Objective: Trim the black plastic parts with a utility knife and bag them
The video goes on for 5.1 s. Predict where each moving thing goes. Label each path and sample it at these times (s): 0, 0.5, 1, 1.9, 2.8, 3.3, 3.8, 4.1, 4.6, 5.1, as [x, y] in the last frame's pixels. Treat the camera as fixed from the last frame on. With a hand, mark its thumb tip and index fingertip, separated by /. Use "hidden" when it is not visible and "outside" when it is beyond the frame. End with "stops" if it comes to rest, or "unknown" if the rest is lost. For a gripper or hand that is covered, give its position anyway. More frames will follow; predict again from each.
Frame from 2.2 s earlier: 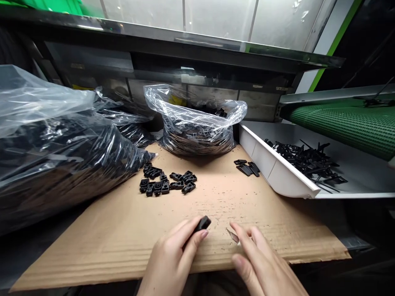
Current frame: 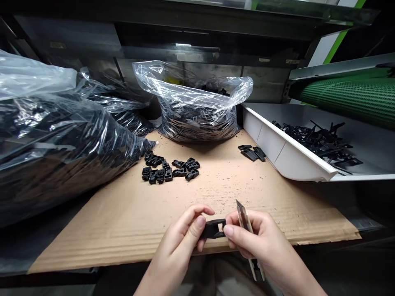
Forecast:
utility knife: [249, 238] [239, 218] [224, 228] [224, 235] [243, 230] [237, 223] [261, 227] [237, 230] [234, 231] [232, 241]
black plastic clip: [214, 229] [205, 216] [209, 220] [211, 226] hidden hidden [215, 236] [206, 218] [207, 220] [204, 233]
left hand: [206, 214]/[211, 215] [212, 219]/[218, 221] [207, 227]/[215, 220] [210, 230]/[219, 227] unknown
right hand: [223, 230]/[231, 242] [233, 239]/[228, 208] [230, 231]/[218, 221] [231, 238]/[219, 231] [240, 214]/[229, 199] [232, 231]/[222, 226] [254, 229]/[242, 219] [243, 244]/[230, 221] [239, 236]/[230, 216] [239, 249]/[225, 239]

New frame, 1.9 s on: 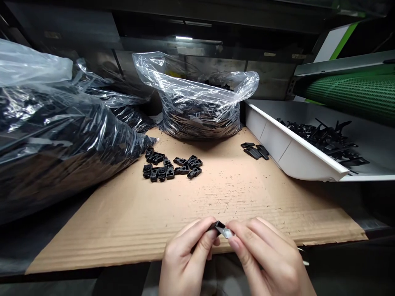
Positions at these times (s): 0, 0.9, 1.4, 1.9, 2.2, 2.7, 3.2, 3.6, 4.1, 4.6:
utility knife: [231, 236] [252, 232] [245, 224] [269, 228] [243, 230] [240, 231] [239, 242] [232, 231] [233, 244] [219, 273]
black plastic clip: [217, 227] hidden hidden [220, 237] [211, 218] [212, 220] [210, 234] [209, 238] stops
right hand: [238, 240]/[225, 232] [249, 215]/[236, 199] [240, 233]/[229, 227] [261, 230]/[249, 220] [249, 245]/[236, 222] [245, 237]/[235, 216] [246, 251]/[231, 240] [240, 240]/[226, 228] [234, 237]/[231, 264] [225, 260]/[239, 295]

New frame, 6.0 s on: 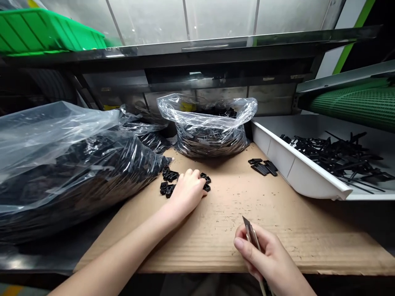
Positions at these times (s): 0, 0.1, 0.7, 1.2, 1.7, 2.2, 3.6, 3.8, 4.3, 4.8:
utility knife: [255, 245] [257, 247] [260, 247] [240, 257] [261, 244] [241, 252] [238, 244] [236, 245] [236, 263] [241, 255]
black plastic clip: [206, 187] [210, 194] [228, 250] [224, 248] [227, 250] [228, 252] [222, 244] [221, 246] [224, 256] [227, 256]
left hand: [208, 191]/[207, 193] [209, 197]/[210, 196] [229, 258]/[233, 240] [224, 253]/[230, 244] [226, 258]/[231, 245] [226, 255]/[233, 245] [223, 250]/[225, 237] [224, 251]/[229, 243] [224, 255]/[233, 252] [216, 255]/[227, 243]
right hand: [231, 233]/[240, 250] [234, 234]/[241, 251] [242, 244]/[236, 238] [242, 265]/[232, 245] [260, 248]/[249, 240] [244, 252]/[243, 273] [244, 255]/[232, 242] [244, 255]/[231, 252] [234, 273]/outside [243, 261]/[246, 285]

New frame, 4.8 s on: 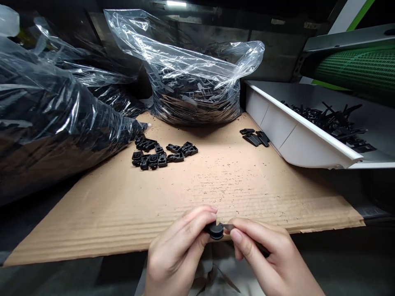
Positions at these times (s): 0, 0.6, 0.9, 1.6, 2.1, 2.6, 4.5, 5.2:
utility knife: [231, 229] [228, 283] [245, 241] [251, 238] [245, 223] [226, 219] hidden hidden
black plastic clip: [215, 230] [214, 230] [212, 226] [213, 219] [225, 228] [215, 209] hidden hidden
black plastic clip: [162, 160] [162, 160] [162, 160] [162, 160] [162, 160] [162, 160] [153, 164] [176, 202]
left hand: [202, 230]/[216, 219] [206, 231]/[220, 220] [218, 240]/[211, 207] [214, 230]/[214, 209] [221, 224]/[230, 237] [210, 222]/[216, 201] [143, 170]/[148, 171] [158, 207]/[186, 195]
right hand: [234, 235]/[236, 258] [228, 273]/[223, 295] [219, 224]/[214, 222] [228, 211]/[219, 215] [257, 234]/[241, 233] [225, 230]/[212, 235] unknown

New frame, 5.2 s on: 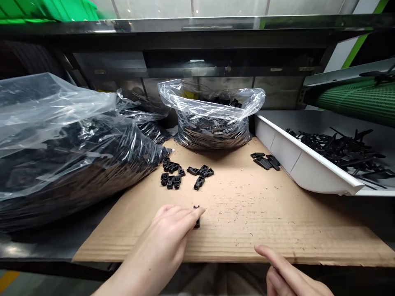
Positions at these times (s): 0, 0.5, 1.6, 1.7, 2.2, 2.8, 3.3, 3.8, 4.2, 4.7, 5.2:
utility knife: hidden [270, 253] [268, 232] [269, 248] [249, 243] [261, 242] [262, 237] [245, 233] [244, 234] [244, 233] [246, 243]
black plastic clip: [197, 219] [225, 231] [235, 239] [235, 241] [237, 242] [238, 239] [230, 227] [229, 232] [230, 232] [230, 233] [232, 240]
left hand: [185, 220]/[206, 212] [221, 236]/[233, 223] [229, 249]/[240, 231] [228, 249]/[240, 231] [229, 249]/[242, 231] [232, 245]/[243, 229] [230, 228]/[224, 209] [230, 235]/[236, 227] [230, 236]/[235, 227] [231, 238]/[236, 229] [231, 238]/[244, 233]

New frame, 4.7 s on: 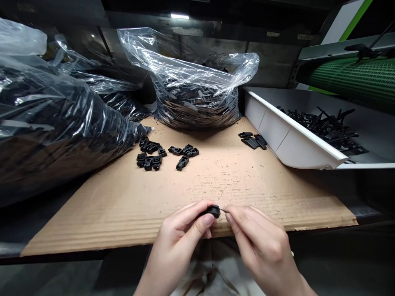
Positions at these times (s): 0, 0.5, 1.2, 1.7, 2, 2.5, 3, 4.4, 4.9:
utility knife: [226, 211] [227, 221] [230, 231] [227, 217] [223, 215] [222, 214] [235, 207] hidden [237, 211]
black plastic clip: [212, 212] [213, 219] [216, 224] [211, 206] [212, 208] [213, 209] [217, 214] hidden hidden
left hand: [212, 217]/[218, 209] [212, 218]/[226, 213] [213, 228]/[226, 219] [214, 214]/[214, 195] [213, 216]/[215, 197] [213, 218]/[217, 199] [220, 224]/[223, 208] unknown
right hand: [234, 221]/[223, 219] [227, 224]/[236, 252] [224, 234]/[225, 254] [236, 234]/[222, 215] [230, 228]/[217, 213] [232, 226]/[220, 236] [221, 209]/[218, 198] unknown

